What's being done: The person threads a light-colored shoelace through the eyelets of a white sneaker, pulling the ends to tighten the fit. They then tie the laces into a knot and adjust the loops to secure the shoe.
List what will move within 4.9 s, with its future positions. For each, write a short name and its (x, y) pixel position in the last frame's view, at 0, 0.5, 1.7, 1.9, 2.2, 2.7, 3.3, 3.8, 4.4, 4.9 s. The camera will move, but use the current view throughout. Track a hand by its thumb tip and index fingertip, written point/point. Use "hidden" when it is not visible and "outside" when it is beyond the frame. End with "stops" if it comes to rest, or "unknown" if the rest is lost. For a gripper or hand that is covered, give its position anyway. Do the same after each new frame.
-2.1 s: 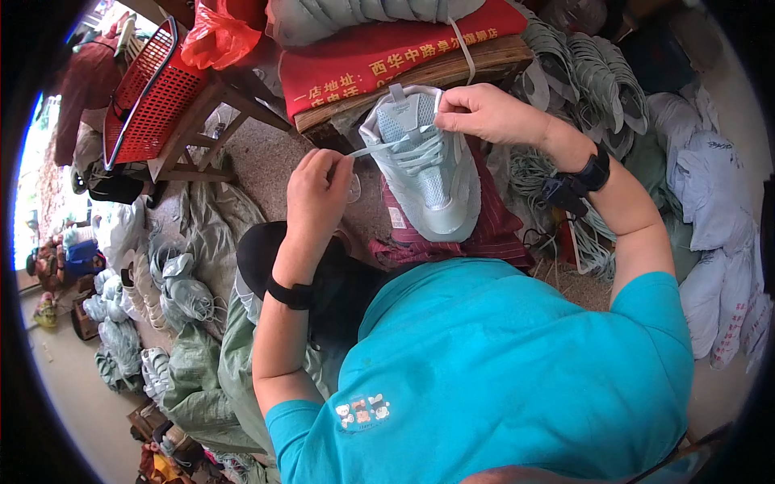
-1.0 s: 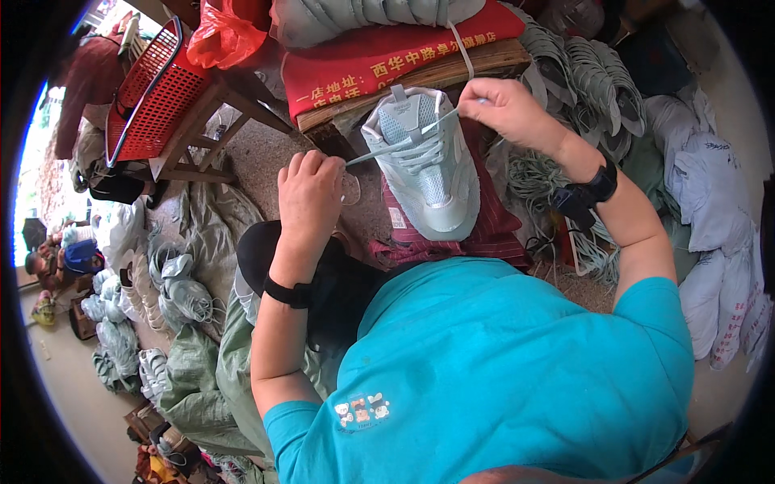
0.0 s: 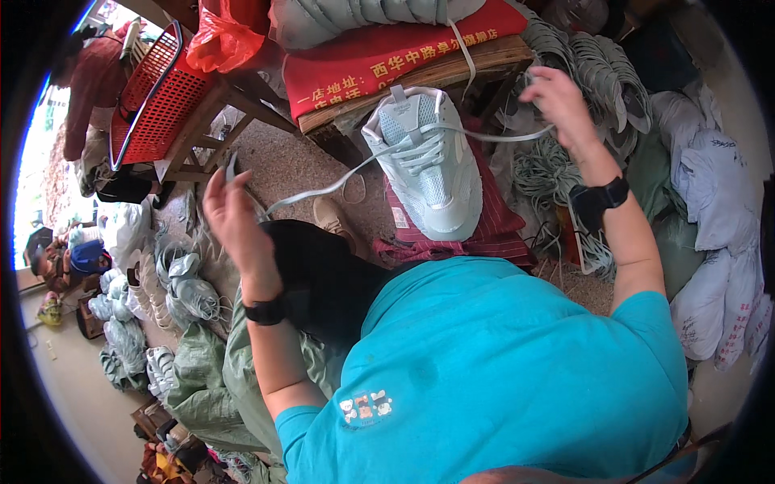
left hand: (232, 183)/(224, 169) (373, 154)/(380, 157) (377, 163)/(380, 143) (372, 161)/(371, 142) (381, 150)/(376, 145) (383, 94)/(391, 102) (370, 121)/(386, 124) (359, 151)/(364, 156) stops
right hand: (535, 81)/(530, 71) (458, 119)/(461, 119) (463, 123)/(449, 108) (457, 124)/(454, 111) (437, 121)/(447, 118) (408, 122)/(412, 135) (412, 78)/(397, 77) (459, 104)/(453, 103) (454, 106)/(440, 88) (444, 111)/(435, 102)

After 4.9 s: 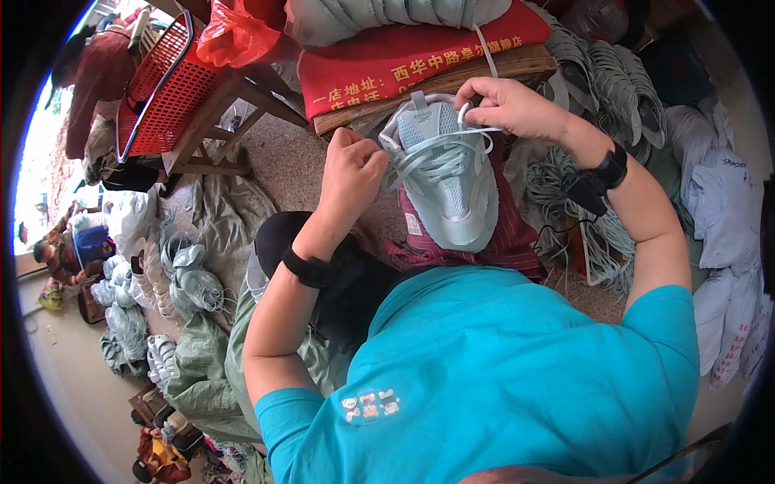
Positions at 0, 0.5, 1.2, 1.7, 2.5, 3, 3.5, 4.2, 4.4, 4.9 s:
pale blue-white sneaker upper: (443, 174) (445, 174) (444, 174) (446, 173) (448, 174) (537, 150) (577, 75) (555, 72) (552, 77) (551, 82)
pale blue shoelace: (436, 155) (437, 156) (436, 154) (438, 151) (442, 155) (499, 166) (546, 64) hidden hidden hidden
left hand: (381, 156)/(377, 161) (391, 152)/(387, 149) (396, 140)/(388, 142) (391, 100)/(385, 106) (406, 137)/(388, 115) (459, 154)/(440, 74) (431, 15)/(457, 33) (507, 46)/(479, 36) (522, 74)/(479, 35) (497, 57)/(477, 34)
right hand: (466, 120)/(457, 109) (480, 132)/(481, 126) (466, 120)/(467, 109) (421, 41)/(422, 47) (457, 92)/(436, 108) (615, 92)/(533, 86) (572, 28)/(541, 30) (524, 24)/(487, 40) (511, 29)/(470, 50) (493, 97)/(487, 75)

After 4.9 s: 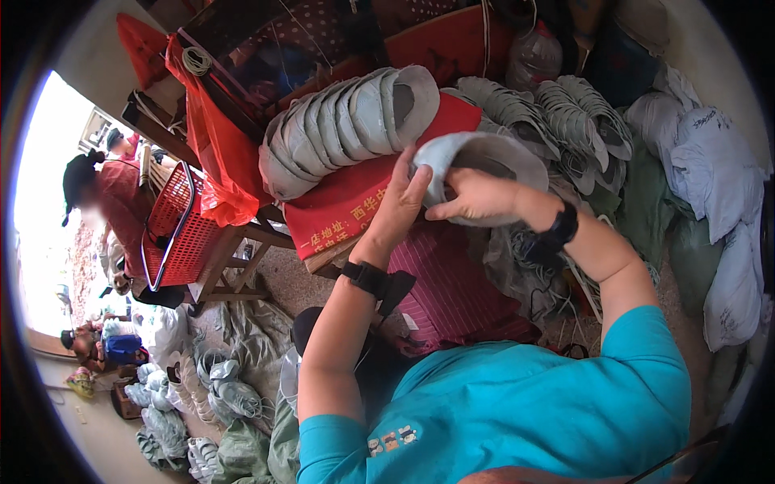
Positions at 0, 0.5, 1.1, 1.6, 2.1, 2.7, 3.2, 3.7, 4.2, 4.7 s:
pale blue-white sneaker upper: (478, 175) (453, 100) (416, 84) stops
pale blue-white sneaker upper: hidden hidden hidden (340, 366) (279, 348) (286, 365) (407, 302) (411, 304) (406, 282) (411, 281)
pale blue-white sneaker upper: hidden hidden hidden hidden hidden (257, 299) (320, 294) stops
left hand: (429, 170)/(414, 149) (286, 199)/(266, 191) (253, 305)/(257, 299) (331, 373)/(330, 378) (284, 377)/(285, 370) (241, 363)/(253, 357) (361, 276)/(345, 251) (406, 281)/(369, 253) (361, 286)/(341, 275) (319, 286)/(294, 278)
right hand: (433, 210)/(429, 187) (413, 136)/(425, 128) (442, 112)/(438, 99) (520, 125)/(517, 122) (413, 187)/(396, 179) (335, 326)/(286, 320) (409, 227)/(390, 236) (403, 264)/(403, 219) (434, 259)/(432, 238) (558, 248)/(560, 245)

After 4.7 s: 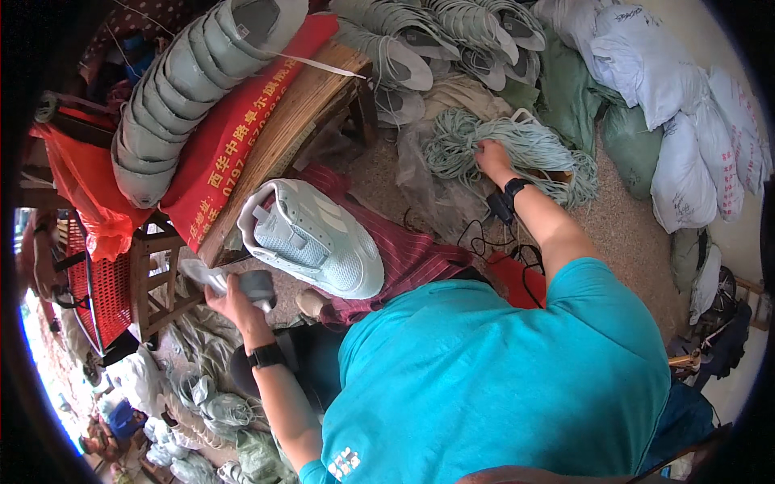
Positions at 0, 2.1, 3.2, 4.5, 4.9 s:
pale blue-white sneaker upper: (312, 238) (312, 238) (309, 245) (307, 251) (307, 255)
pale blue shoelace: (482, 148) (339, 255) (334, 246) (334, 236) (301, 271)
pale blue-white sneaker upper: (236, 286) (304, 277) stops
left hand: (234, 275)/(209, 276) (331, 275)/(338, 269) (324, 267)/(326, 251) (334, 256)/(328, 255) (221, 342)/(217, 343)
right hand: (478, 152)/(479, 147) (363, 149)/(348, 149) (348, 239)/(345, 231) (347, 236)/(338, 231) (358, 232)/(348, 221)

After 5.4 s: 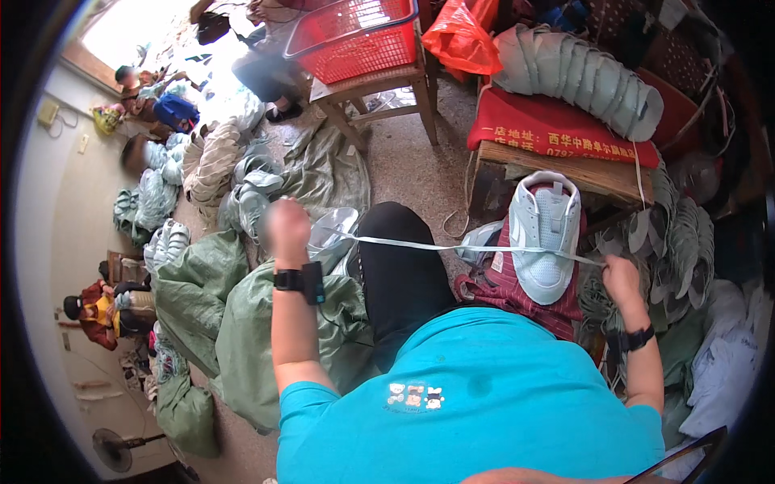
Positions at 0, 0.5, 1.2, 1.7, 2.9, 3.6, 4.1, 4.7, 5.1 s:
pale blue shoelace: (521, 249) (544, 252) (548, 251) (548, 254) (560, 245) (556, 235) (556, 231) (553, 239) (550, 243)
left hand: (278, 199)/(286, 196) (505, 223)/(513, 233) (523, 253)/(516, 267) (531, 259)/(523, 258) (550, 238)/(544, 237) (551, 221)/(551, 231) (548, 226)/(557, 221) (542, 224)/(547, 212) (542, 213)/(553, 193)
right hand: (608, 266)/(607, 265) (656, 279)/(659, 270) (570, 248)/(566, 248) (564, 254)/(569, 253) (566, 245)/(573, 241) (564, 233)/(575, 235) (566, 233)/(575, 235) (566, 238)/(569, 238) (567, 206)/(562, 207)

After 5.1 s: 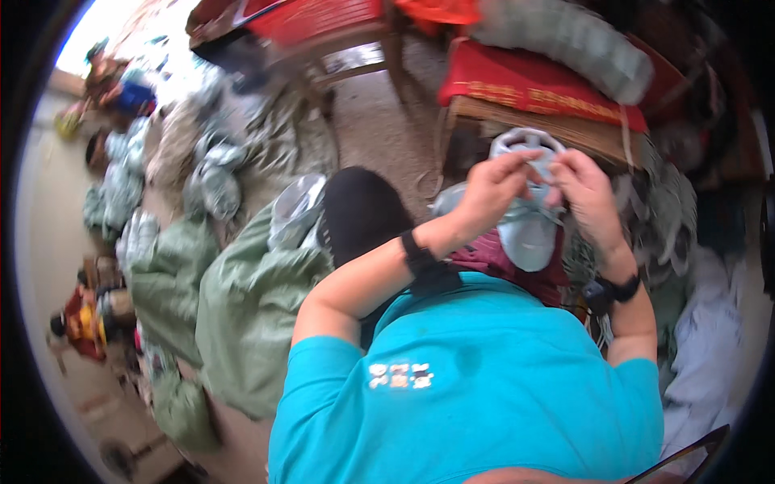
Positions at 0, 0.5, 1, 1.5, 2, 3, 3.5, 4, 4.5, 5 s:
pale blue shoelace: (536, 208) (531, 204) (571, 208) (521, 206) (526, 204) (527, 205) (522, 177) (526, 173) (526, 198) (527, 203)
left hand: (527, 176)/(539, 154) (528, 172)/(527, 138) (551, 257)/(550, 276) (490, 183)/(487, 195) (512, 207)/(510, 207) (519, 206)/(515, 209) (468, 60)/(460, 95) (517, 41)/(535, 84) (289, 111)/(288, 109) (258, 118)/(265, 118)

